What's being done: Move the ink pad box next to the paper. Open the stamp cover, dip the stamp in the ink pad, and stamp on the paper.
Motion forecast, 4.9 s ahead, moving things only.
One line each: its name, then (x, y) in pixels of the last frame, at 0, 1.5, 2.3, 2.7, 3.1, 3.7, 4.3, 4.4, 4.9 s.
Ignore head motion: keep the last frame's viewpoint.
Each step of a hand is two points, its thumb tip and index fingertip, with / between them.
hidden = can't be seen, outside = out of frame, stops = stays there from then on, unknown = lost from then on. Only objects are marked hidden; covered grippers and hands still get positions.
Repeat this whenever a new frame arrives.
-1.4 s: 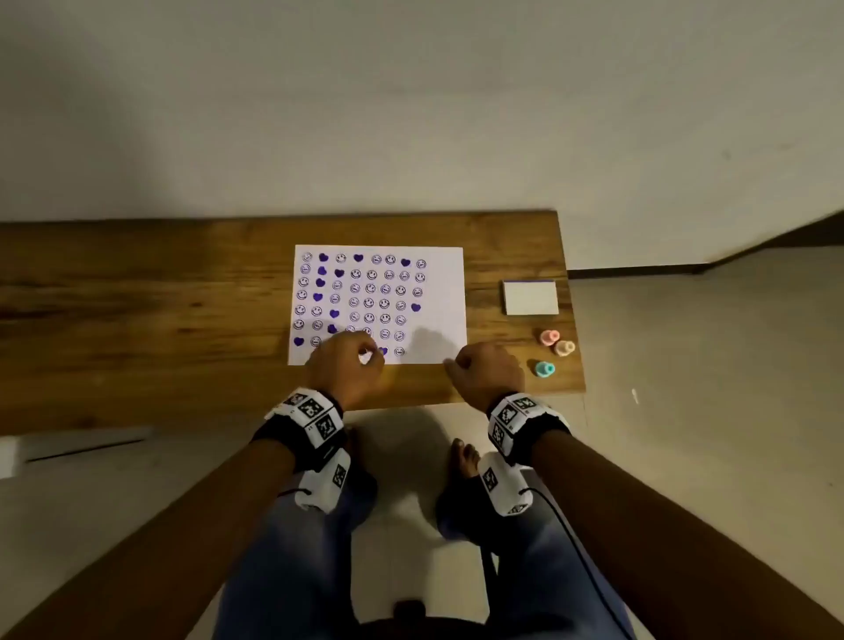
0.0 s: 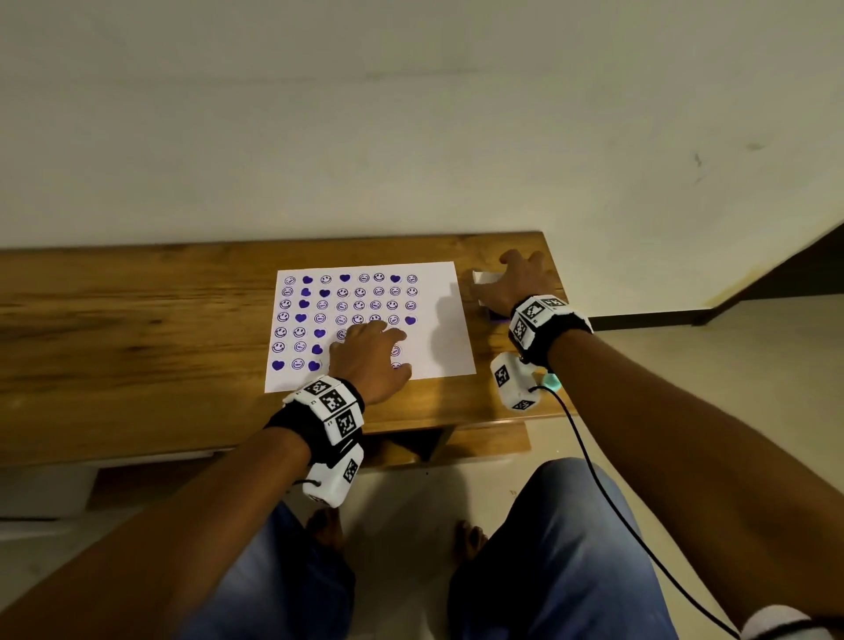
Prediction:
white ink pad lid: (491, 278) (495, 263) stops
teal stamp: (553, 380) (553, 380) (539, 368) (486, 344) (532, 302) (534, 307) (512, 303) (511, 304) (501, 280)
round teal stamp cap: (550, 384) (550, 384) (536, 374) (477, 355) (460, 351) (502, 360) (508, 356) stops
left hand: (409, 364)/(403, 332) (408, 378)/(400, 339) (436, 366)/(431, 345) (491, 379)/(490, 335) (478, 365)/(468, 339) (508, 369)/(507, 346) (511, 360)/(499, 350) (515, 362)/(500, 349) (414, 360)/(406, 334)
right hand: (467, 285)/(504, 262) (491, 267)/(518, 262) (537, 371)/(544, 363) (490, 349)/(493, 349) (549, 308)/(550, 316) (529, 306)/(540, 304) (505, 303)/(523, 292) (503, 304)/(523, 289) (496, 281)/(512, 293)

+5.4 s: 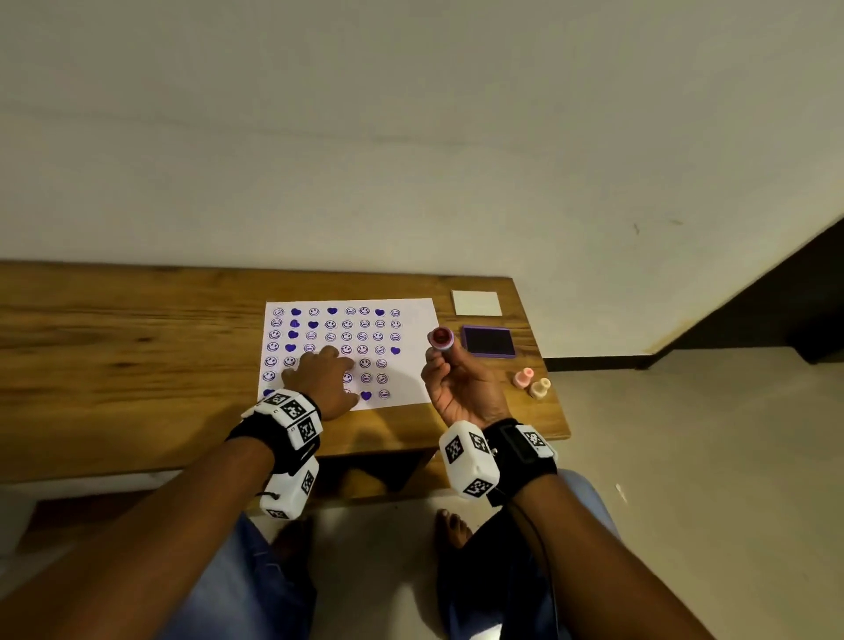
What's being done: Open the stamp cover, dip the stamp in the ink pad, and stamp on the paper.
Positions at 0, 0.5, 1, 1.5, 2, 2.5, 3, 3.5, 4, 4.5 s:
teal stamp: (440, 339) (419, 355) (407, 352) (400, 356) (417, 349) (436, 340) (421, 397) (484, 372) (491, 376) (491, 377)
left hand: (361, 395)/(353, 362) (368, 386)/(363, 352) (375, 391)/(372, 351) (376, 393)/(372, 353) (376, 396)/(372, 353) (377, 393)/(371, 350) (369, 391)/(368, 349) (388, 380)/(384, 351) (402, 403)/(401, 370) (404, 404)/(402, 369)
right hand: (447, 346)/(424, 341) (417, 352)/(423, 357) (398, 350)/(409, 354) (391, 354)/(403, 359) (388, 358)/(410, 345) (421, 347)/(435, 350) (413, 397)/(423, 390) (476, 370)/(486, 370) (482, 379)/(491, 383) (483, 382)/(492, 379)

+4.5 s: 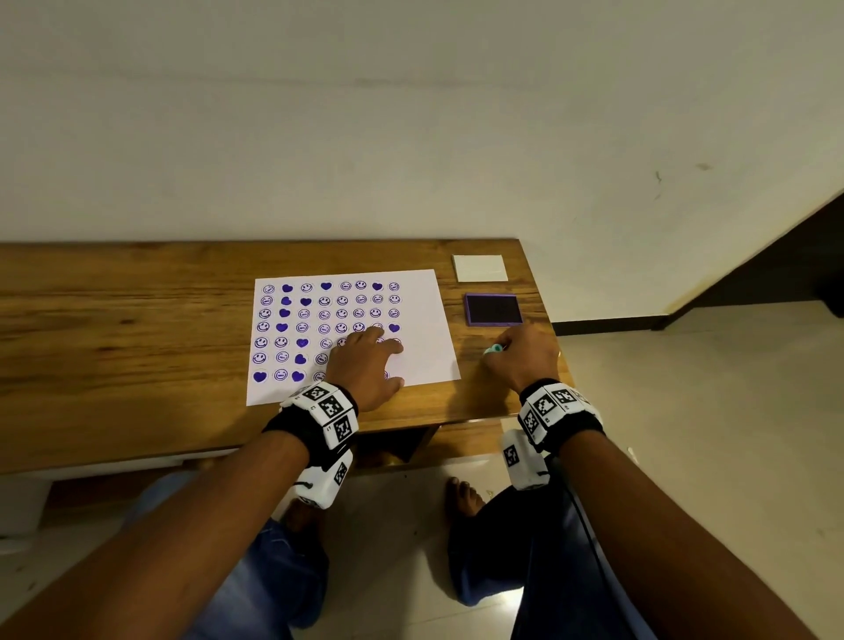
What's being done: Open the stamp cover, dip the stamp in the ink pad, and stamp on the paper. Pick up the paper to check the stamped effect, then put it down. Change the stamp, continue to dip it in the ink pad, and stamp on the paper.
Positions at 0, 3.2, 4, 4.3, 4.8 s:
white paper with purple stamp prints: (351, 334) (372, 247) (350, 319) (348, 318) (350, 326)
left hand: (403, 379)/(400, 343) (221, 336)/(213, 322) (246, 366)/(239, 309) (244, 367)/(239, 309) (308, 325)/(307, 310)
right hand: (487, 354)/(496, 349) (477, 247)/(472, 246) (425, 295)/(435, 307) (438, 284)/(450, 283) (484, 345)/(497, 334)

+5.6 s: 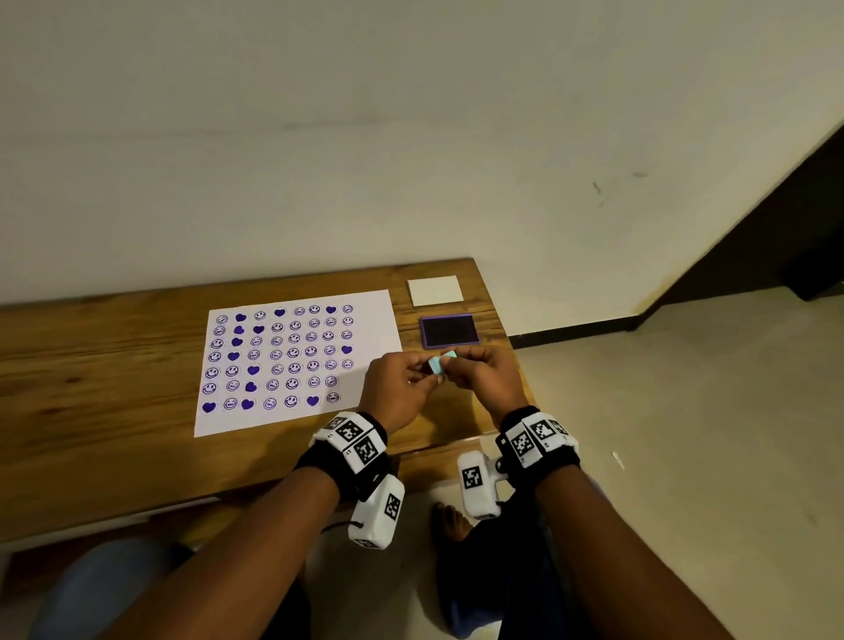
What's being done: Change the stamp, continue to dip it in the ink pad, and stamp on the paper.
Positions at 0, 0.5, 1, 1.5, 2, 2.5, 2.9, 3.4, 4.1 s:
teal stamp: (447, 359) (485, 298) (443, 324) (443, 328) (384, 333) (371, 363) (352, 379) (344, 382) hidden
round teal stamp cap: (435, 364) (452, 372) stops
left hand: (442, 377)/(438, 354) (453, 384)/(455, 359) (450, 380)/(442, 364) (431, 375)/(426, 356) (337, 405)/(323, 377) (335, 396)/(330, 364) (336, 401)/(331, 364) stops
right hand: (447, 360)/(440, 357) (478, 302)/(487, 292) (442, 330)/(453, 322) (436, 334)/(454, 320) (403, 335)/(389, 332) (385, 358)/(388, 360) (356, 378)/(373, 365) (350, 381)/(364, 370) (354, 383)/(368, 375)

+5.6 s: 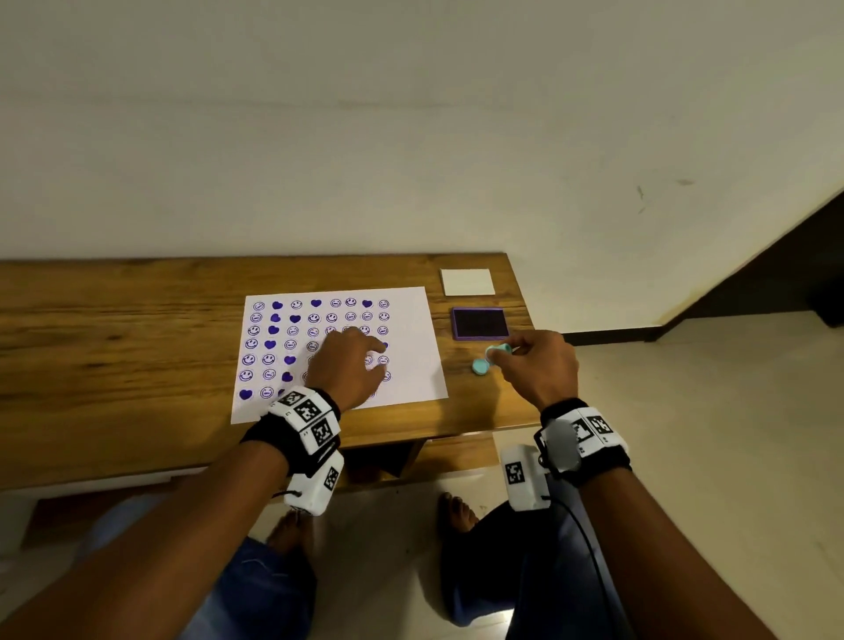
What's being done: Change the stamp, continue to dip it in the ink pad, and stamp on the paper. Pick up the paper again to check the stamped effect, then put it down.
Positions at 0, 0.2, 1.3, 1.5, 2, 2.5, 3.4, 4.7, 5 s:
teal stamp: (498, 351) (509, 351) (502, 353) (500, 352) (495, 351) (476, 362) hidden (467, 359) (467, 359)
white paper with purple stamp prints: (339, 351) (339, 351) (339, 351) (339, 351) (339, 351) (339, 351) (336, 346) (360, 244) (355, 255)
left hand: (386, 365)/(383, 348) (445, 376)/(442, 351) (491, 367)/(487, 346) (491, 368)/(488, 344) (484, 372)/(486, 348) (346, 357)/(337, 330) (318, 385)/(316, 340) (238, 381)/(224, 328) (240, 379)/(223, 330)
right hand: (487, 345)/(499, 346) (499, 347)/(508, 346) (488, 349)/(500, 352) (483, 348)/(496, 351) (479, 354)/(483, 359) (466, 367)/(480, 355) (404, 298)/(417, 307) (460, 274)/(460, 270) (456, 272)/(458, 271)

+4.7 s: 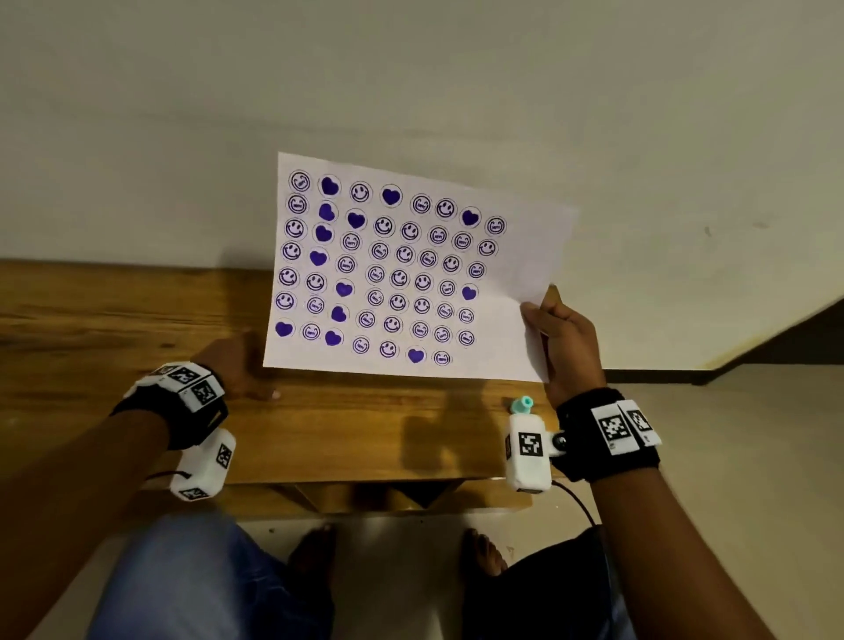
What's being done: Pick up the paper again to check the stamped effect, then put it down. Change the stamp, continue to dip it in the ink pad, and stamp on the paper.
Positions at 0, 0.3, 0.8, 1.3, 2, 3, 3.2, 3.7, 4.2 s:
teal stamp: (524, 402) (524, 402) (524, 402) (524, 402) (524, 402) (538, 393) (566, 371) (562, 348) (527, 355)
round teal stamp cap: (520, 408) (520, 408) (520, 408) (520, 408) (520, 408) (519, 389) (507, 381) (522, 412) (517, 413)
white paper with purple stamp prints: (417, 273) (412, 285) (407, 307) (379, 361) stops
left hand: (281, 400)/(270, 344) (282, 398)/(268, 346) (274, 394)/(267, 352) (265, 390)/(269, 337) (259, 395)/(267, 340) (524, 402)/(522, 373) (518, 393)/(510, 369) (522, 422)/(529, 399) (510, 415)/(511, 404)
right hand: (517, 310)/(518, 307) (515, 310)/(515, 308) (510, 323)/(502, 321) (470, 355)/(472, 347) (511, 381)/(523, 364) (533, 388)/(525, 387) (561, 371)/(557, 370) (551, 342)/(562, 339) (520, 358)/(534, 352)

